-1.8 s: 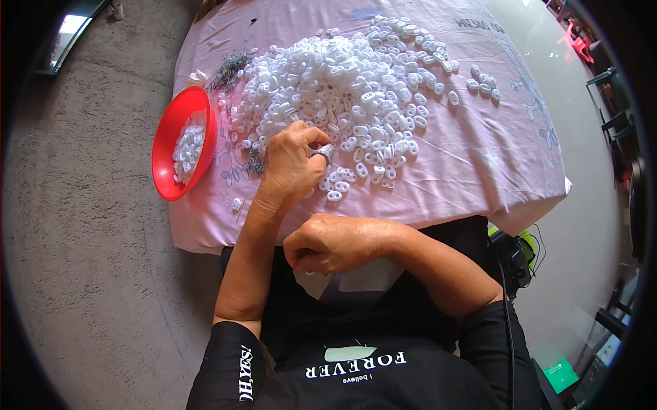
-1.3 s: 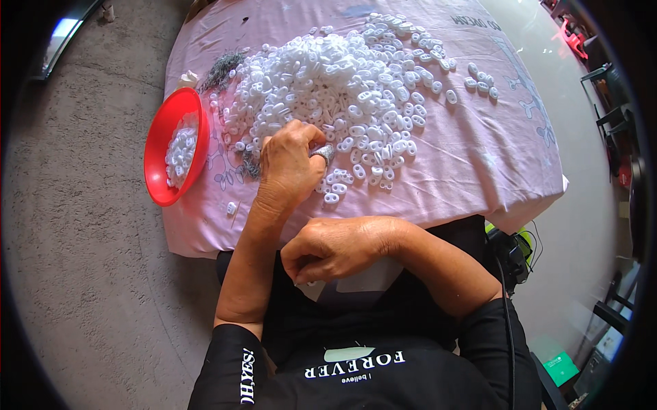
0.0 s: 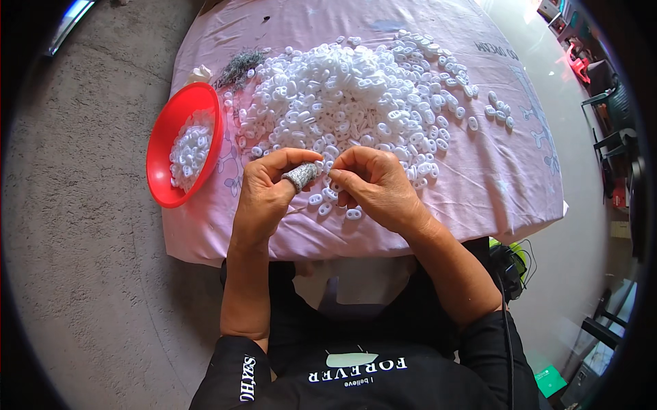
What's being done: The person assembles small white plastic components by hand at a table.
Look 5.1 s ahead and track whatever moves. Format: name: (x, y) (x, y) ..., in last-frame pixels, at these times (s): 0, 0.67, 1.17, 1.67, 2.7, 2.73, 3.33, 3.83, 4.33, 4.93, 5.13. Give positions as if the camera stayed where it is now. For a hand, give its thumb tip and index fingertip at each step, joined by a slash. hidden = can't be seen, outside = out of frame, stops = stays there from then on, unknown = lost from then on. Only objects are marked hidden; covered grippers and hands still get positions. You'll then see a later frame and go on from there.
white oval two-hole plastic piece: (334, 184) (334, 190) (334, 190) (334, 188) (336, 184) (335, 184) (339, 183) hidden hidden (337, 165) (335, 165)
left hand: (307, 172)/(320, 159) (307, 177)/(321, 164) (307, 176)/(320, 164) (308, 179)/(322, 164) (301, 186)/(322, 161) (302, 186)/(322, 161) (299, 186)/(323, 159) (307, 169)/(321, 175) (315, 176)/(324, 178) (306, 177)/(317, 177) (308, 177)/(316, 178)

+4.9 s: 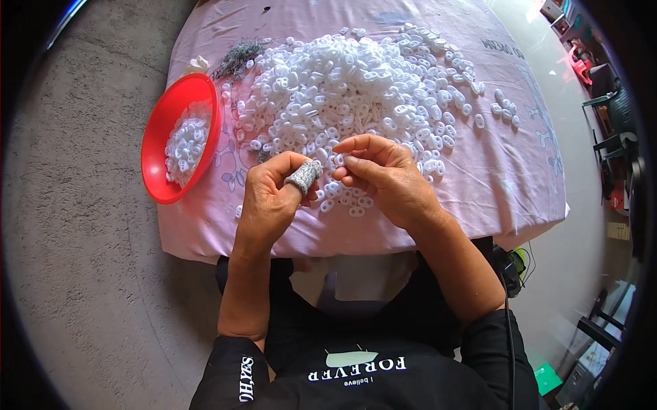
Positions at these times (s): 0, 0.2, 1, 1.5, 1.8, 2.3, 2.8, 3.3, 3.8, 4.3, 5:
white oval two-hole plastic piece: (340, 160) (337, 161) (336, 166) (335, 166) (334, 166) stops
right hand: (349, 158)/(338, 150) (348, 158)/(338, 150) (345, 166)/(329, 154) (342, 168)/(329, 153) (340, 171)/(329, 155) (339, 172)/(326, 157) (338, 172)/(326, 156) (336, 175)/(324, 156) (337, 174)/(325, 155) (339, 170)/(332, 161) (337, 173)/(328, 160)

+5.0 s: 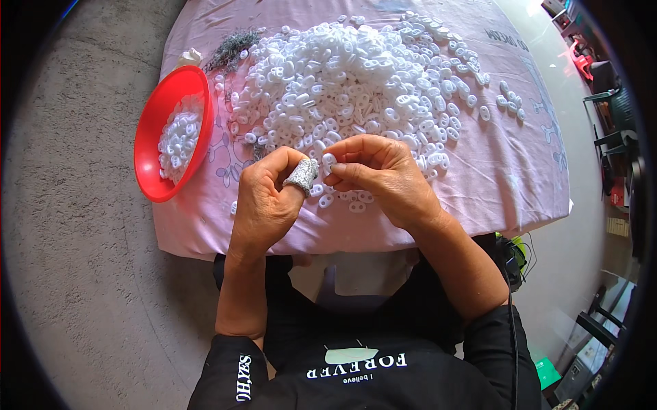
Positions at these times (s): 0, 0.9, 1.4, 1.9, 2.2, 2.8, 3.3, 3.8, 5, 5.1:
white oval two-hole plastic piece: (328, 163) (323, 158) (316, 154) (327, 160) (329, 160) (324, 164) (324, 163) hidden (329, 161) (329, 161)
small white plastic insert with metal spring: (313, 162) (304, 160) (301, 156) (312, 158) (313, 159) (313, 161) stops
left hand: (309, 171)/(311, 173) (293, 171)/(304, 166) (285, 170)/(301, 164) (304, 170)/(308, 168) (307, 170)/(310, 170) stops
right hand: (337, 167)/(327, 154) (328, 161)/(321, 155) (322, 160)/(316, 153) (334, 165)/(322, 153) stops

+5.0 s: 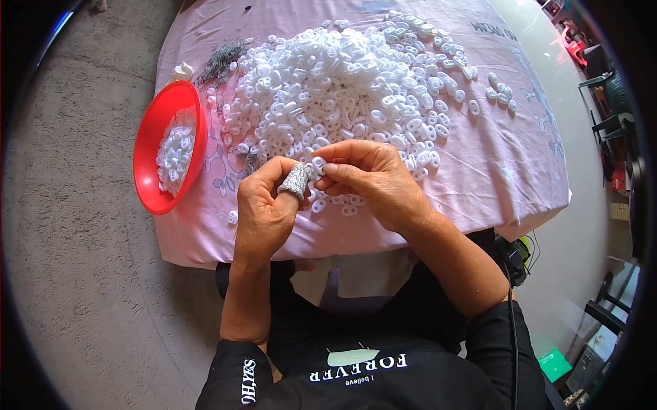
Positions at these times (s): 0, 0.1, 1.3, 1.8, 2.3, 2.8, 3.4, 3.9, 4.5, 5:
small white plastic insert with metal spring: (308, 166) (308, 166) (307, 168) (292, 185) (286, 205) (309, 181) (315, 183) (315, 186) (315, 187) (324, 184)
left hand: (301, 179)/(308, 178) (301, 179)/(309, 178) (301, 177)/(308, 178) (283, 192)/(283, 191) (274, 213)/(276, 204) (291, 198)/(298, 179) (300, 198)/(308, 182) (297, 203)/(309, 185) (293, 201)/(308, 184) (312, 197)/(318, 184)
right hand: (328, 167)/(315, 157) (327, 167)/(315, 158) (329, 165)/(320, 158) (338, 168)/(322, 151) (334, 174)/(319, 157) (335, 170)/(318, 160) (336, 169)/(319, 162) (334, 172)/(319, 167) (332, 173)/(316, 174) (332, 160)/(325, 178)

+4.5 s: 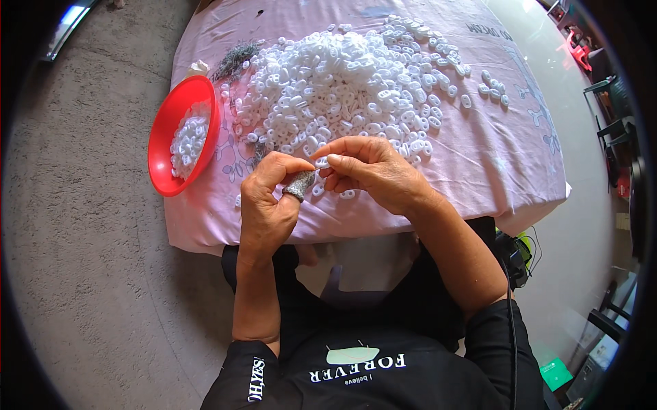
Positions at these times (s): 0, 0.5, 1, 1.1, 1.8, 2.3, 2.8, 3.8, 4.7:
left hand: (295, 184)/(309, 168) (313, 181)/(318, 169) (317, 180)/(321, 170) (319, 181)/(322, 169) (322, 188)/(324, 164) (321, 190)/(321, 169) (324, 191)/(322, 169) (319, 188)/(314, 169) (307, 192)/(309, 173)
right hand: (330, 158)/(317, 160) (331, 146)/(324, 163) (332, 152)/(335, 163) (332, 153)/(335, 164) (331, 159)/(335, 169) (332, 164)/(340, 174) (333, 165)/(334, 170) (333, 168)/(324, 160) (327, 170)/(318, 165)

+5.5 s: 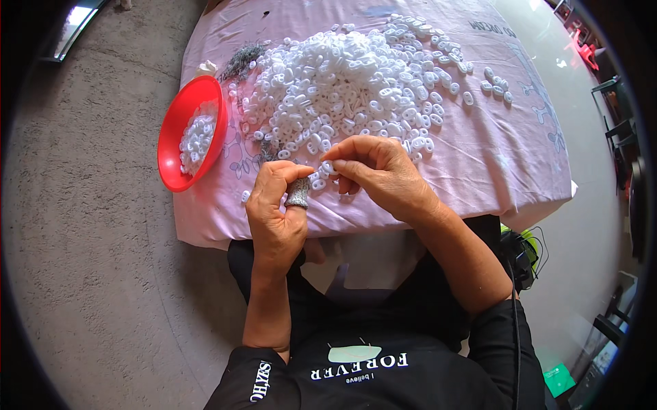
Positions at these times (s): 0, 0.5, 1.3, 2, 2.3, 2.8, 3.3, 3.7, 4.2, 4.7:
white oval two-hole plastic piece: (328, 167) (328, 170) (329, 175) (331, 182) (331, 182) (328, 177) (333, 159) (338, 150) (325, 173) hidden
small white plastic insert with metal spring: (312, 174) (314, 175) (319, 177) (325, 186) (325, 187) (321, 184) (310, 177) (283, 186) (292, 189) (295, 190)
left hand: (296, 190)/(305, 170) (298, 191)/(304, 174) (299, 188)/(311, 173) (309, 193)/(319, 184) (319, 195)/(323, 186) (322, 188)/(324, 188) (306, 182)/(309, 178) (272, 196)/(279, 183) (271, 207)/(284, 189) (278, 204)/(287, 189)
right hand: (334, 165)/(325, 162) (335, 167)/(325, 167) (332, 171)/(321, 175) (332, 178)/(321, 180) (332, 178)/(321, 181) (332, 172)/(317, 175) (339, 156)/(326, 155) (343, 147)/(332, 147) (327, 172)/(324, 168) (309, 185)/(304, 182)

